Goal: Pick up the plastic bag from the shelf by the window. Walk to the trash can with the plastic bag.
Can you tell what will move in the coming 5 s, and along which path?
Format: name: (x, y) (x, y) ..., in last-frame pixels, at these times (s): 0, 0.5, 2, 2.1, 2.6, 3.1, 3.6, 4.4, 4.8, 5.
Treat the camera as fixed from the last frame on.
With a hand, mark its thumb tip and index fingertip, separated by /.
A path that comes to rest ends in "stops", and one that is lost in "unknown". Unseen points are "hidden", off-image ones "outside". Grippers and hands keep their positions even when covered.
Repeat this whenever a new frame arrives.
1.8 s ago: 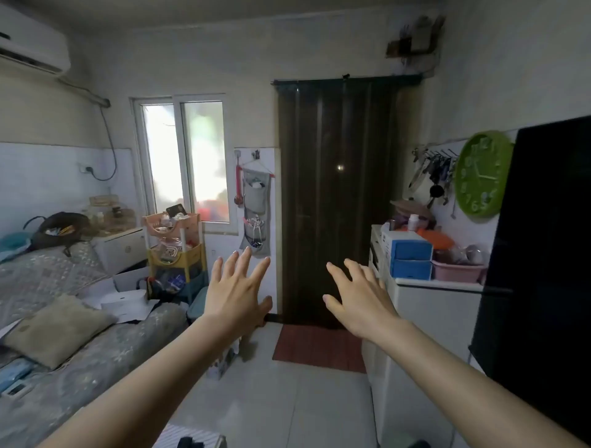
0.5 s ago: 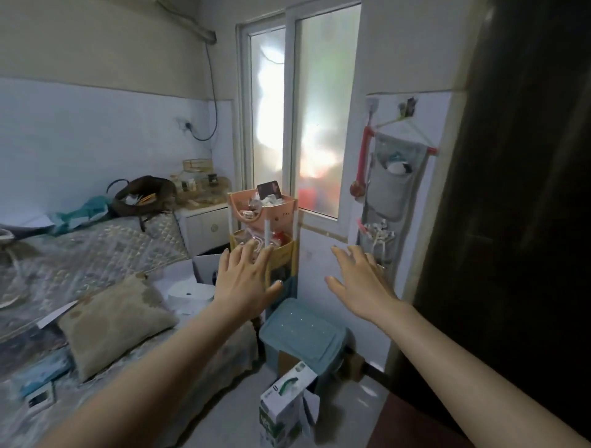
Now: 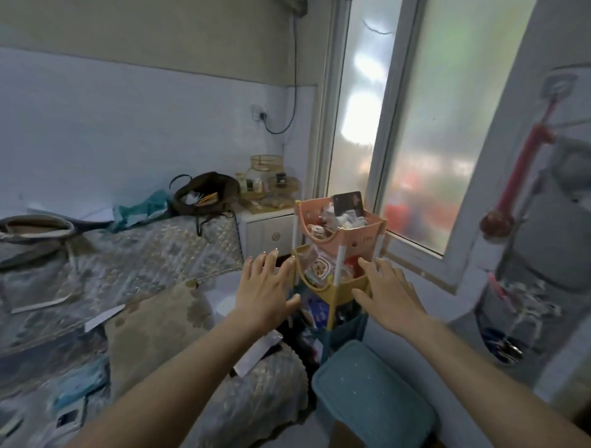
clear plastic bag: (350, 220) (350, 220) (341, 193) (344, 192) (407, 265) outside hidden hidden hidden hidden
left hand: (302, 290)/(293, 251) (306, 226)/(307, 207) (340, 183)/(346, 171) (342, 180)/(352, 169) (417, 230)/(422, 229) unknown
right hand: (354, 286)/(361, 256) (340, 229)/(350, 215) (351, 182)/(351, 181) (353, 178)/(353, 177) (447, 230)/(442, 229) unknown

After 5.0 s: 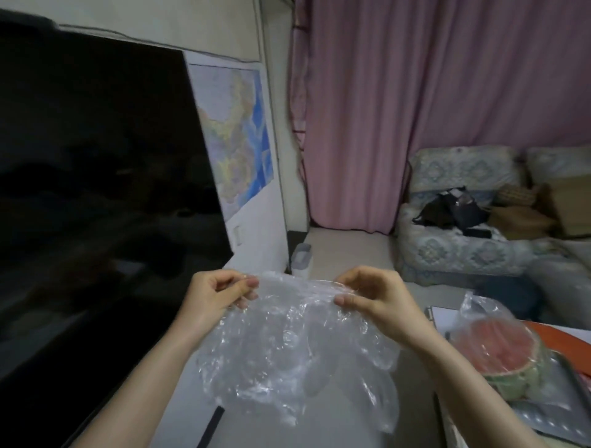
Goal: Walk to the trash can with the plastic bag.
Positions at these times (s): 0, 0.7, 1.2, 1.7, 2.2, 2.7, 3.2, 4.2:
clear plastic bag: (294, 346) (335, 188) (338, 159) (325, 144) (318, 144) (315, 149) (310, 145) (299, 163)
left hand: (255, 280)/(257, 287) (343, 168)/(338, 171) (331, 147)/(329, 151) (325, 130)/(322, 131) (308, 136)/(309, 138) (302, 143)/(299, 145) (298, 137)/(298, 136) (284, 153)/(284, 154)
right hand: (332, 300)/(335, 293) (360, 168)/(362, 159) (358, 139)/(358, 140) (336, 132)/(337, 130) (318, 129)/(314, 125) (305, 138)/(304, 136) (304, 136)/(299, 130) (285, 155)/(279, 153)

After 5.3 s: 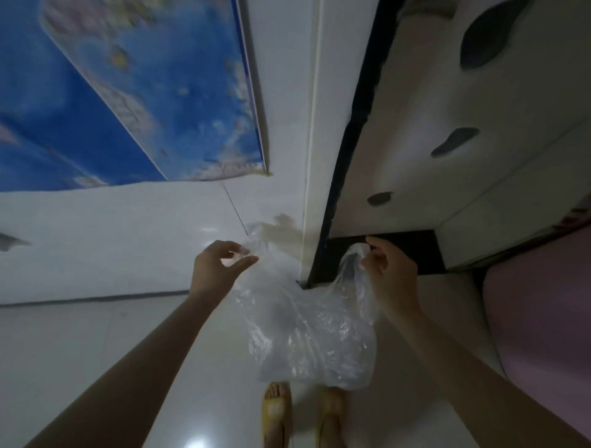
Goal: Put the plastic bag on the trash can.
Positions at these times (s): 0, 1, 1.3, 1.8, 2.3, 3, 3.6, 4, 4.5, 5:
clear plastic bag: (309, 323) (301, 296) (302, 305) (308, 303) (302, 306) (304, 311) (301, 316) (299, 321) (301, 318) (304, 315)
left hand: (256, 258)/(246, 255) (272, 298)/(261, 293) (276, 311)/(266, 306) (287, 316)/(277, 283) (290, 320)/(286, 288) (292, 322)/(288, 288) (293, 328)/(294, 303) (289, 335)/(288, 310) (287, 324)/(287, 302) (291, 316)/(292, 306)
right hand: (367, 256)/(366, 238) (335, 305)/(338, 299) (334, 313)/(336, 307) (324, 318)/(338, 275) (316, 321)/(323, 280) (310, 321)/(317, 284) (308, 326)/(310, 298) (309, 336)/(309, 306) (310, 316)/(313, 301) (319, 306)/(319, 306)

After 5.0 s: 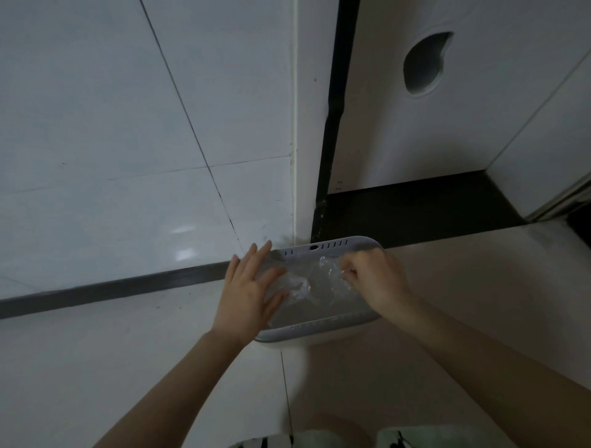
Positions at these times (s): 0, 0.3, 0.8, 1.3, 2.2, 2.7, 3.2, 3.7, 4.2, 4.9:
clear plastic bag: (314, 288) (324, 287) (330, 289) (315, 288) (265, 287) (271, 283) (284, 284) (293, 282) (305, 282) (313, 275)
left hand: (286, 292)/(284, 272) (307, 301)/(308, 280) (311, 311)/(324, 273) (272, 293)/(279, 260) (215, 282)/(201, 274) (226, 272)/(225, 258) (235, 285)/(231, 268) (280, 265)/(290, 239) (262, 250)/(258, 250) (261, 242)/(261, 251)
right hand: (345, 266)/(343, 267) (347, 265)/(348, 262) (350, 269)/(350, 264) (357, 266)/(360, 257) (252, 272)/(254, 262) (262, 234)/(265, 239) (275, 236)/(287, 242) (339, 314)/(340, 274) (381, 266)/(369, 240) (379, 230)/(378, 234)

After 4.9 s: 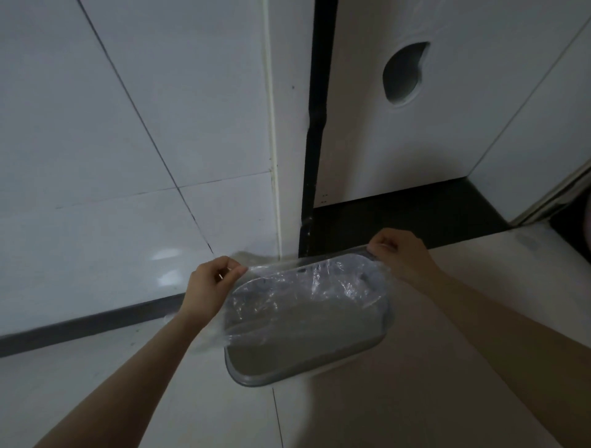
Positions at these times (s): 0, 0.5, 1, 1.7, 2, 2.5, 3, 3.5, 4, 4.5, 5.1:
clear plastic bag: (303, 300) (304, 309) (320, 301) (308, 312) (306, 310) (302, 318) (293, 314) (281, 327) (297, 326) (289, 323) (297, 321)
left hand: (243, 267)/(243, 277) (230, 283)/(242, 279) (354, 320)/(346, 310) (336, 376)/(335, 366) (331, 383)/(327, 368) (245, 359)/(232, 297) (191, 341)/(200, 335) (183, 357)/(166, 345) (244, 317)/(231, 276) (274, 367)/(228, 284) (257, 352)/(220, 267)
right hand: (370, 246)/(369, 251) (380, 256)/(373, 254) (400, 295)/(390, 280) (399, 335)/(398, 328) (390, 338)/(391, 330) (312, 370)/(312, 339) (273, 382)/(275, 385) (267, 394)/(256, 336) (294, 291)/(291, 247) (294, 325)/(287, 261) (317, 332)/(297, 236)

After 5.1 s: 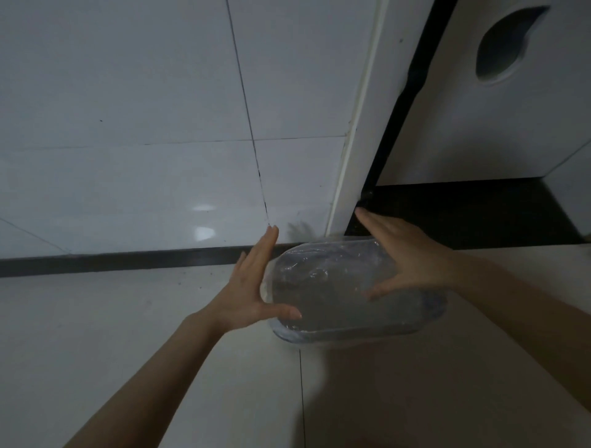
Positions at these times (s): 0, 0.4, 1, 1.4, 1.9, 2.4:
clear plastic bag: (346, 289) (357, 290) (359, 284) (362, 286) (357, 285) (354, 286)
left hand: (305, 310)/(278, 225) (320, 343)/(296, 238) (318, 339)/(288, 235) (309, 344)/(298, 224) (304, 341)/(292, 235) (321, 332)/(318, 226)
right hand: (366, 303)/(357, 207) (420, 343)/(403, 225) (410, 331)/(412, 256) (440, 347)/(424, 221) (417, 336)/(422, 229) (396, 328)/(378, 225)

